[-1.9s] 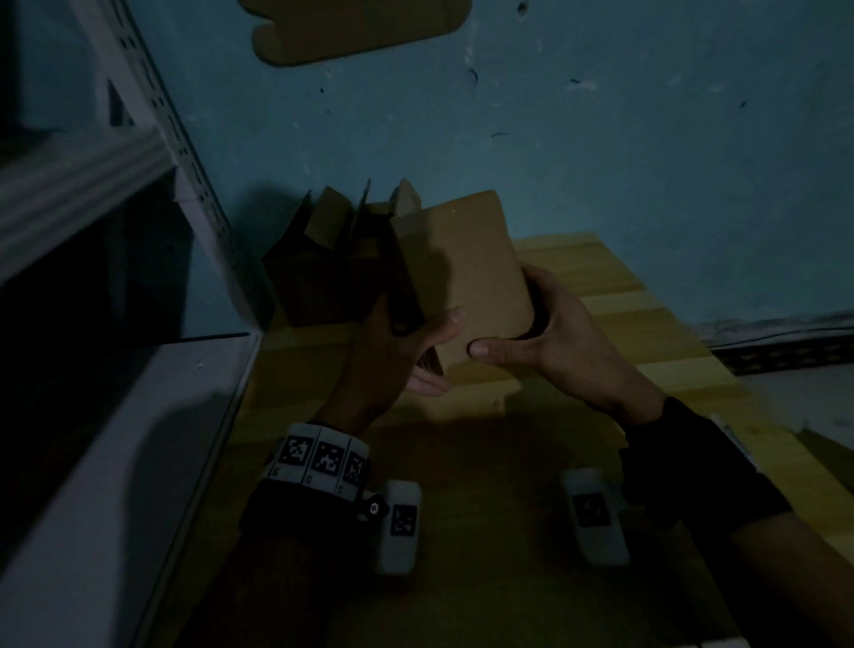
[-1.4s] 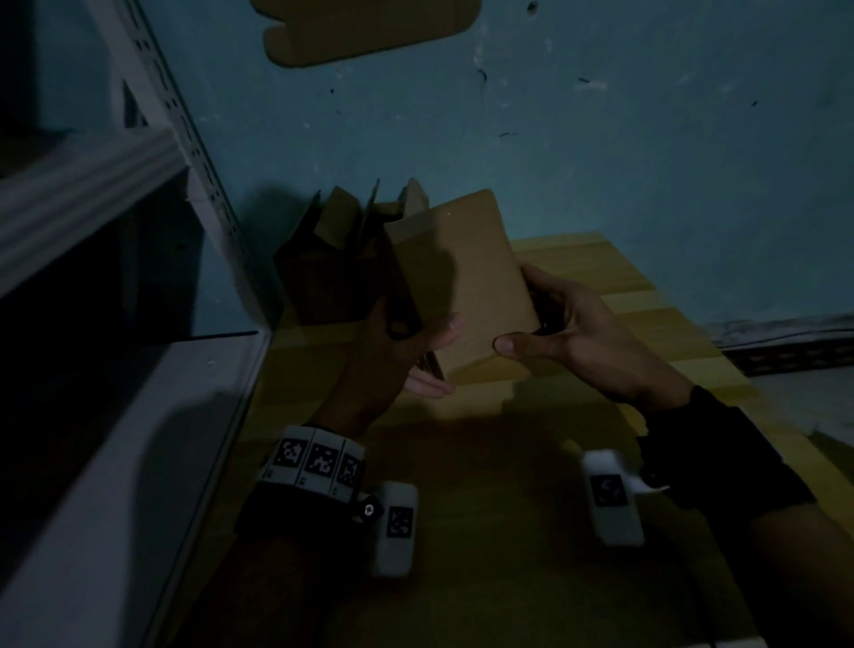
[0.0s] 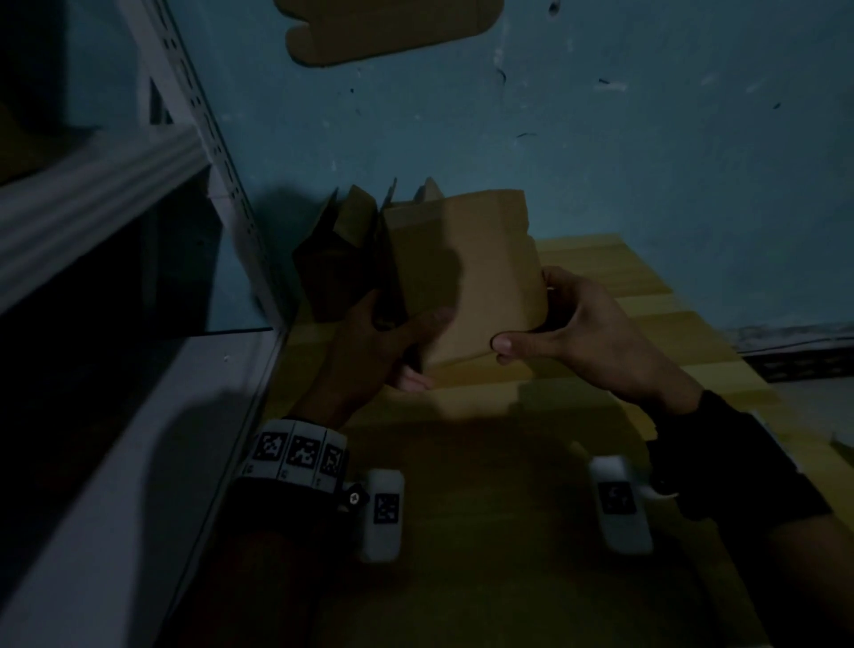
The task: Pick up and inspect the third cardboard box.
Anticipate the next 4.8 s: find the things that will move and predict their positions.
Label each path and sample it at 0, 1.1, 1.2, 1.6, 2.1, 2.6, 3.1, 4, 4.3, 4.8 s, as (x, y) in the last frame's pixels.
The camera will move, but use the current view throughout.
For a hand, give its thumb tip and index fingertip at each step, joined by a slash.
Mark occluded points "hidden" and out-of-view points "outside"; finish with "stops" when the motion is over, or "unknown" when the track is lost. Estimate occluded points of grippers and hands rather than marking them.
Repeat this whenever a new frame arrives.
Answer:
small brown cardboard box with clear tape: (462, 278) (439, 254) (440, 256) (444, 255) (463, 279) (495, 266) (520, 278) (510, 291) (506, 331) (495, 303)
left hand: (452, 314)/(431, 292) (420, 289)/(410, 277) (423, 287)/(410, 272) (433, 290)/(410, 274) (449, 292)/(423, 296) (469, 308)/(464, 279) (482, 312)/(476, 272) (459, 289)/(464, 285) (474, 296)/(452, 264) (478, 302)/(450, 252)
right hand: (501, 349)/(508, 291) (457, 366)/(474, 356) (457, 362)/(473, 364) (488, 356)/(485, 350) (538, 285)/(531, 273) (552, 273)/(518, 277) (525, 291)/(517, 263) (529, 304)/(506, 275) (536, 351)/(507, 278) (512, 364)/(536, 225)

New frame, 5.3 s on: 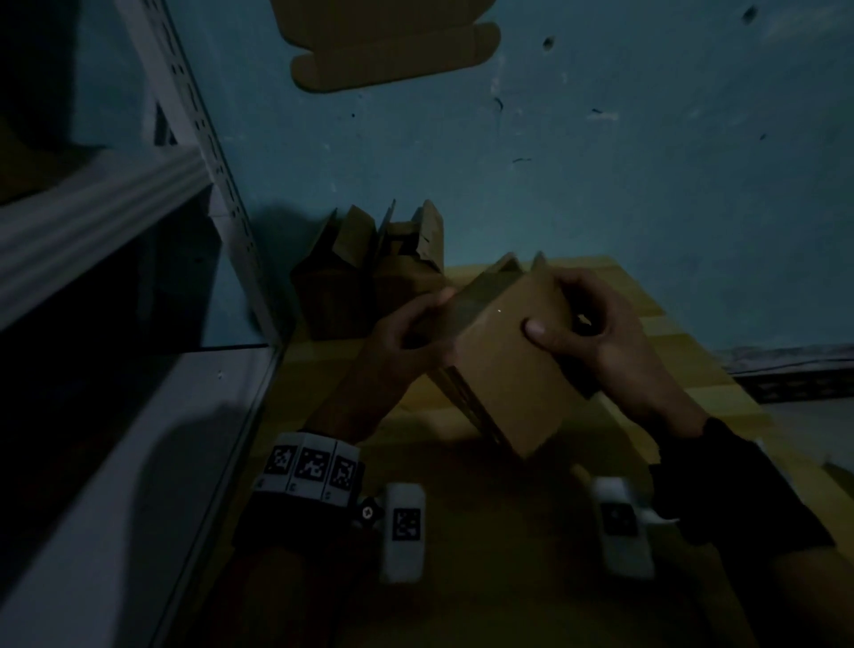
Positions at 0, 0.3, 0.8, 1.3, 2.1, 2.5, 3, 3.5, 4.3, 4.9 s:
small brown cardboard box with clear tape: (510, 354) (518, 359) (523, 356) (512, 328) (514, 345) (512, 349) (511, 344) (512, 331) (511, 326) (510, 309)
left hand: (469, 345)/(454, 289) (474, 363)/(461, 287) (484, 396)/(488, 286) (509, 376)/(446, 263) (513, 394)/(464, 253) (503, 395)/(469, 263) (505, 383)/(453, 261) (503, 368)/(461, 265) (499, 363)/(454, 265) (482, 321)/(440, 239)
right hand: (526, 327)/(534, 283) (546, 334)/(555, 322) (551, 324)/(526, 329) (547, 351)/(530, 334) (517, 355)/(503, 326) (507, 358)/(494, 327) (513, 349)/(497, 325) (532, 322)/(508, 323) (531, 306)/(506, 326) (530, 296)/(507, 303)

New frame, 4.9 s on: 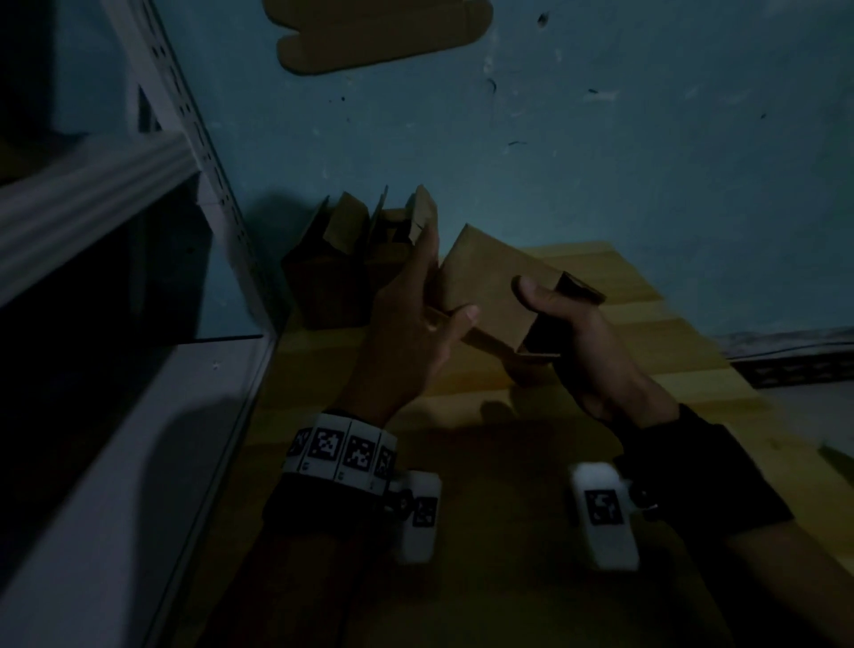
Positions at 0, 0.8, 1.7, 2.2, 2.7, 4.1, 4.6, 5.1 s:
small brown cardboard box with clear tape: (502, 294) (504, 296) (504, 298) (504, 298) (500, 303) (528, 297) (531, 298) (524, 297)
left hand: (474, 307)/(430, 223) (463, 307)/(459, 308) (491, 330)/(457, 295) (473, 319)/(459, 305) (460, 315)/(452, 320) (428, 301)/(436, 296) (416, 298)/(426, 303) (475, 312)/(451, 293)
right hand: (522, 280)/(499, 288) (513, 283)/(498, 285) (510, 291)/(495, 297) (505, 297)/(499, 293) (500, 298)/(495, 289) (559, 288)/(531, 286) (566, 287)/(536, 282) (547, 287)/(521, 283)

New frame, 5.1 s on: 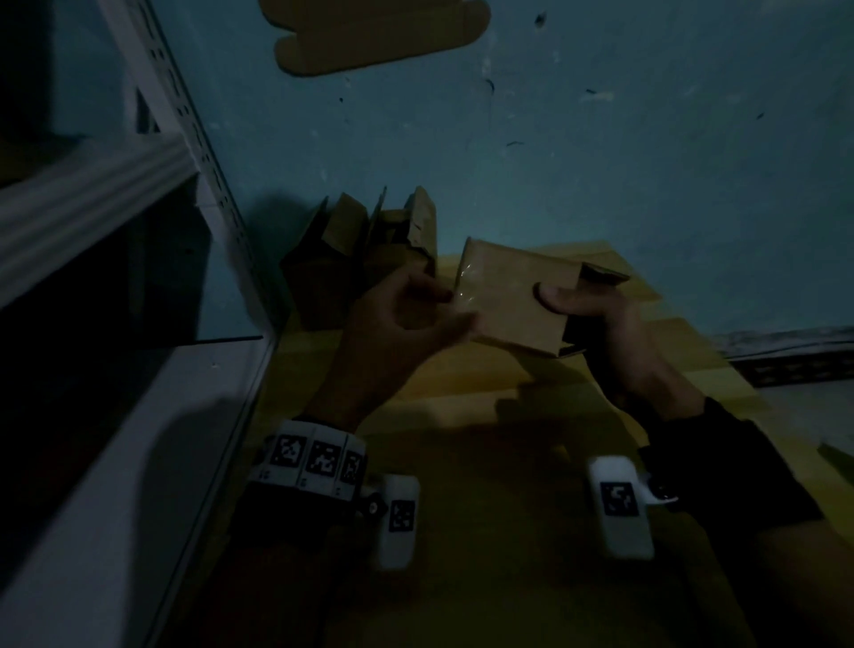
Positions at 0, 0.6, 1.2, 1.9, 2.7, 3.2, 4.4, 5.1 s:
small brown cardboard box with clear tape: (523, 298) (510, 302) (531, 277) (522, 282) (512, 302) (517, 299) (509, 305) (512, 304)
left hand: (474, 312)/(450, 294) (438, 311)/(429, 322) (381, 303)/(386, 297) (401, 391)/(382, 376) (349, 379)/(336, 390) (345, 364)/(340, 366) (378, 336)/(379, 331) (398, 349)/(366, 350)
right hand: (546, 288)/(520, 284) (536, 292)/(512, 281) (590, 267)/(561, 248) (575, 269)/(539, 255) (575, 265)/(537, 265) (582, 261)/(542, 262) (577, 262)/(552, 273) (576, 262)/(544, 270)

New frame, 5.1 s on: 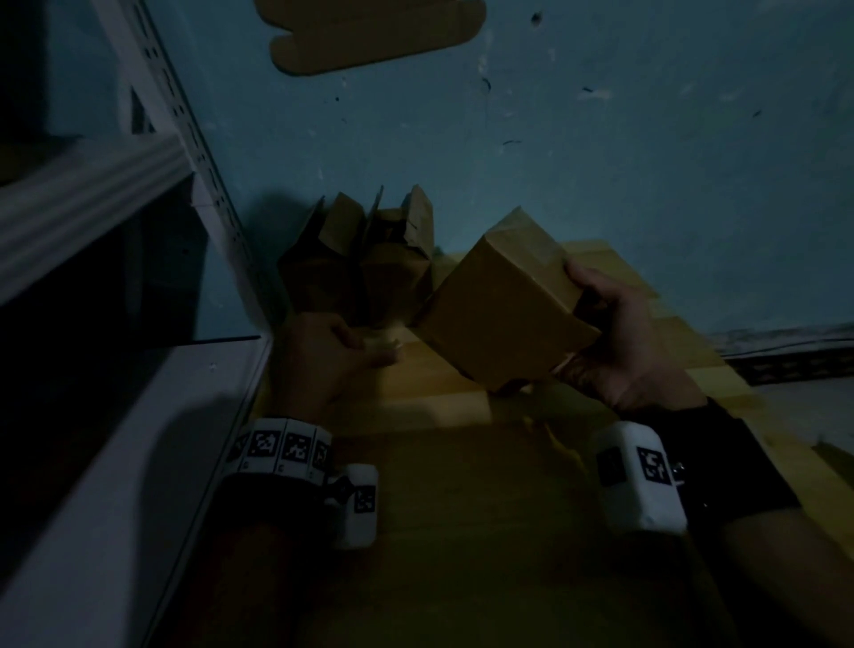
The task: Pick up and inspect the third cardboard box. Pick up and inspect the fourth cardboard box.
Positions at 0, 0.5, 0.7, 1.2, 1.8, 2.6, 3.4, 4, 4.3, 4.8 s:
small brown cardboard box with clear tape: (507, 303) (508, 300) (510, 301) (503, 309) (493, 327) (492, 329) (516, 314) (517, 322) (517, 325) (531, 350)
left hand: (394, 348)/(362, 350) (380, 310)/(350, 357) (369, 349)/(370, 342) (452, 291)/(416, 240) (471, 325)/(454, 269) (467, 323)/(457, 268) (462, 322)/(445, 279) (493, 339)/(464, 277) (496, 343)/(465, 274) (481, 329)/(474, 272)
right hand: (571, 261)/(539, 269) (571, 260)/(539, 271) (573, 261)/(537, 271) (563, 262)/(538, 274) (507, 294)/(485, 306) (506, 292)/(483, 303) (536, 268)/(503, 290) (519, 289)/(512, 295) (512, 315)/(521, 302) (557, 264)/(551, 326)

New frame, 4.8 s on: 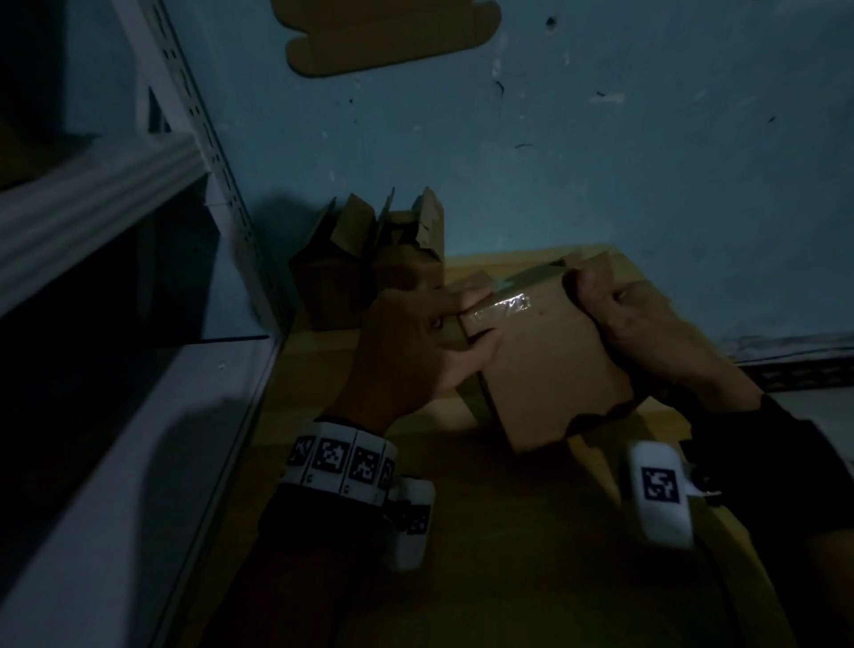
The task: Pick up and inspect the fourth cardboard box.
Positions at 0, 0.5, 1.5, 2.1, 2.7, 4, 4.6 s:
small brown cardboard box with clear tape: (547, 354) (551, 359) (551, 359) (537, 351) (526, 347) (526, 349) (518, 347)
left hand: (498, 331)/(490, 275) (500, 334)/(493, 317) (501, 309)/(487, 311) (482, 296)/(469, 295) (464, 307)/(457, 307) (472, 305)/(477, 282) (457, 310)/(452, 293)
right hand: (574, 268)/(567, 330) (572, 269)/(555, 339) (564, 270)/(554, 336) (556, 265)/(544, 327) (547, 264)/(531, 318) (543, 263)/(532, 320) (537, 266)/(519, 311)

